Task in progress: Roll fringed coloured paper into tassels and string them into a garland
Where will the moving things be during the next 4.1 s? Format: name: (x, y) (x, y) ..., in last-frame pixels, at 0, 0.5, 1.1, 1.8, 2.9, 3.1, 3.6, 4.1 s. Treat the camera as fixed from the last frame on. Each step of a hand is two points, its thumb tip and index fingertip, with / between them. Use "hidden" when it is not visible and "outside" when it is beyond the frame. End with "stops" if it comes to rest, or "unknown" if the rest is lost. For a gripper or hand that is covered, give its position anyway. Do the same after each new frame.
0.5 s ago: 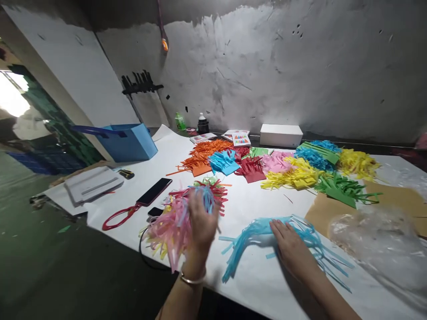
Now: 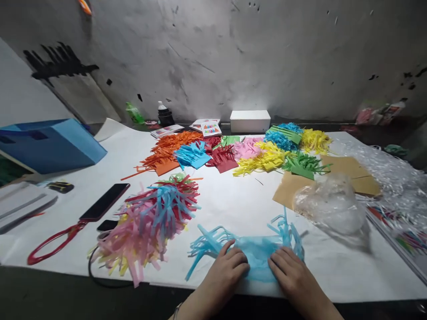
light blue fringed paper sheet: (255, 256) (254, 249) (256, 253) (255, 259) (259, 263) (252, 264) (259, 266) (262, 290)
left hand: (244, 264)/(250, 269) (240, 243)/(241, 247) (252, 261)/(257, 256) (242, 251)/(239, 259) (242, 261)/(251, 265) (247, 264)/(253, 267) (242, 259)/(244, 263) (255, 292)/(255, 296)
right hand: (278, 265)/(266, 262) (270, 241)/(270, 249) (264, 260)/(257, 256) (271, 251)/(269, 256) (322, 264)/(308, 243) (264, 273)/(253, 269) (277, 261)/(273, 268) (277, 292)/(275, 300)

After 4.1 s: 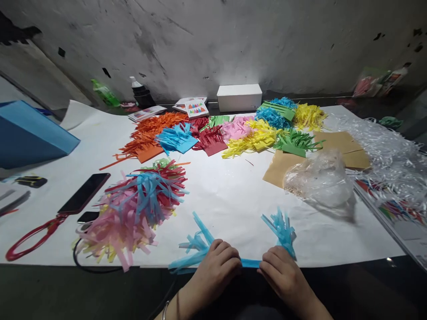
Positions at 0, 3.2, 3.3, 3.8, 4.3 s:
light blue fringed paper sheet: (250, 263) (295, 266) (290, 270) (272, 278) (262, 270)
left hand: (242, 266)/(242, 270) (298, 224)/(288, 217) (289, 230)/(281, 226) (263, 242)/(259, 250) (262, 256)/(257, 262)
right hand: (263, 265)/(261, 272) (307, 257)/(298, 260) (304, 257)/(294, 261) (280, 262)/(272, 270) (275, 267)/(268, 282)

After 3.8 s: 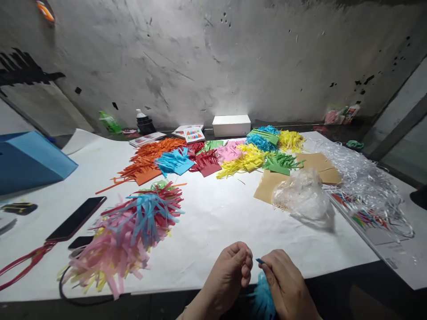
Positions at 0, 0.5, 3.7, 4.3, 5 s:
light blue fringed paper sheet: (263, 290) (254, 282) (156, 220) stops
stack of orange fringed paper: (142, 170) (142, 170) (251, 239) (259, 260) (261, 257)
left hand: (251, 247)/(249, 258) (250, 260)/(247, 270) (211, 233)/(224, 222) (243, 263)/(241, 254) (241, 260)/(238, 249)
right hand: (266, 266)/(260, 275) (261, 269)/(257, 286) (234, 261)/(233, 245) (249, 264)/(249, 258) (245, 264)/(240, 272)

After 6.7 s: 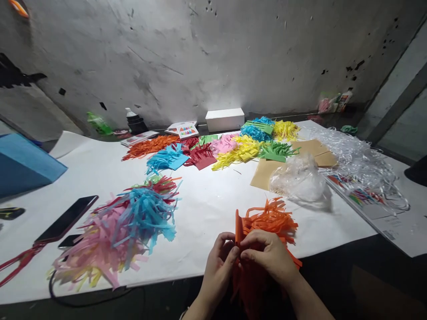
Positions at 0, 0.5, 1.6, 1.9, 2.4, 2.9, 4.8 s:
stack of orange fringed paper: (259, 240) (259, 242) (258, 245) (258, 245) (257, 244) (258, 238) (162, 159)
left hand: (238, 245)/(237, 240) (238, 246)/(237, 241) (238, 245)/(236, 240) (239, 245)/(237, 240) (238, 246)/(237, 241) (238, 248)/(243, 238) (219, 187)/(213, 164)
right hand: (242, 255)/(240, 248) (242, 254)/(241, 250) (258, 241)/(254, 244) (260, 250)/(251, 252) (253, 250)/(247, 252) (262, 237)/(260, 235) unknown

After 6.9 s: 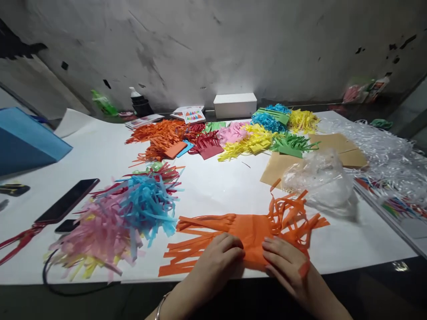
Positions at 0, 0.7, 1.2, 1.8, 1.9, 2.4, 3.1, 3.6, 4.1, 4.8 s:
left hand: (242, 258)/(247, 261) (239, 258)/(245, 260) (247, 267)/(247, 260) (250, 266)/(249, 257) (246, 260)/(249, 255) (235, 255)/(244, 253) (234, 222)/(234, 232) (231, 227)/(235, 218) (236, 243)/(240, 247) (239, 235)/(237, 228)
right hand: (270, 264)/(261, 253) (276, 265)/(270, 258) (276, 255)/(268, 255) (277, 256)/(268, 257) (278, 255)/(268, 253) (276, 252)/(265, 254) (269, 228)/(261, 222) (264, 235)/(255, 236) (267, 241)/(261, 246) (258, 236)/(258, 248)

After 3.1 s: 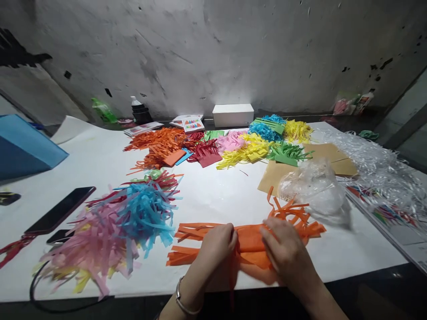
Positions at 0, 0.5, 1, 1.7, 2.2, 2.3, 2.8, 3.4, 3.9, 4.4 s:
orange fringed paper sheet: (250, 247) (246, 248) (248, 255) (245, 252) (249, 256) (247, 255) (247, 254) (244, 255) (251, 255) (248, 253)
left hand: (233, 230)/(232, 241) (230, 236)/(233, 226) (235, 253)/(238, 256) (238, 243)/(236, 237) (238, 252)/(239, 258) (233, 250)/(235, 256) (239, 251)/(239, 254) (237, 247)/(240, 255) (232, 248)/(236, 252) (242, 241)/(241, 250)
right hand: (267, 236)/(260, 230) (262, 244)/(253, 244) (265, 249)/(260, 255) (257, 244)/(257, 256) (264, 251)/(260, 258) (264, 249)/(261, 255) (256, 249)/(257, 260) (249, 248)/(249, 260) (265, 244)/(262, 250) (255, 250)/(252, 257)

